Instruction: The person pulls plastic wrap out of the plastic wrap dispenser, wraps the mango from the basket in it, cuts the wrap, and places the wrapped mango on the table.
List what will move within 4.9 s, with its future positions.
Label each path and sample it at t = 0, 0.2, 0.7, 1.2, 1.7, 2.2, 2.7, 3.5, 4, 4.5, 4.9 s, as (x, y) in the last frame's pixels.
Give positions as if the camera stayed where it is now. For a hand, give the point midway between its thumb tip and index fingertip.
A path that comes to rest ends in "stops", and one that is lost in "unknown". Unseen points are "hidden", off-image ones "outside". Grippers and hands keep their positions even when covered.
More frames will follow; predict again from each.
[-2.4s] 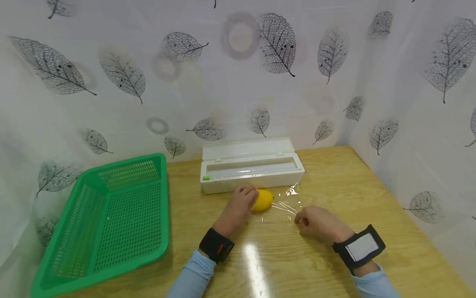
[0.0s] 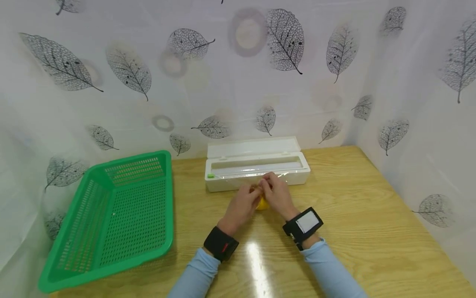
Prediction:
left hand: (262, 195) (261, 194) (255, 189) (254, 196) (249, 199) (253, 199) (253, 194) stops
right hand: (261, 180) (260, 180) (262, 184) (262, 187) (265, 196) stops

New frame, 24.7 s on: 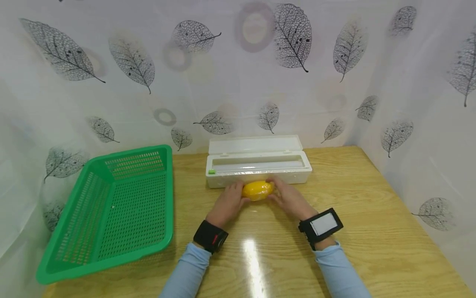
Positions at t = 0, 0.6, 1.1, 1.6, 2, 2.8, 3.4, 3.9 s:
left hand: (247, 195) (247, 191) (249, 191) (246, 191) (246, 191) (245, 191) (242, 189) (226, 190)
right hand: (267, 189) (267, 187) (268, 187) (267, 187) (266, 189) (267, 187) (272, 186) (275, 183)

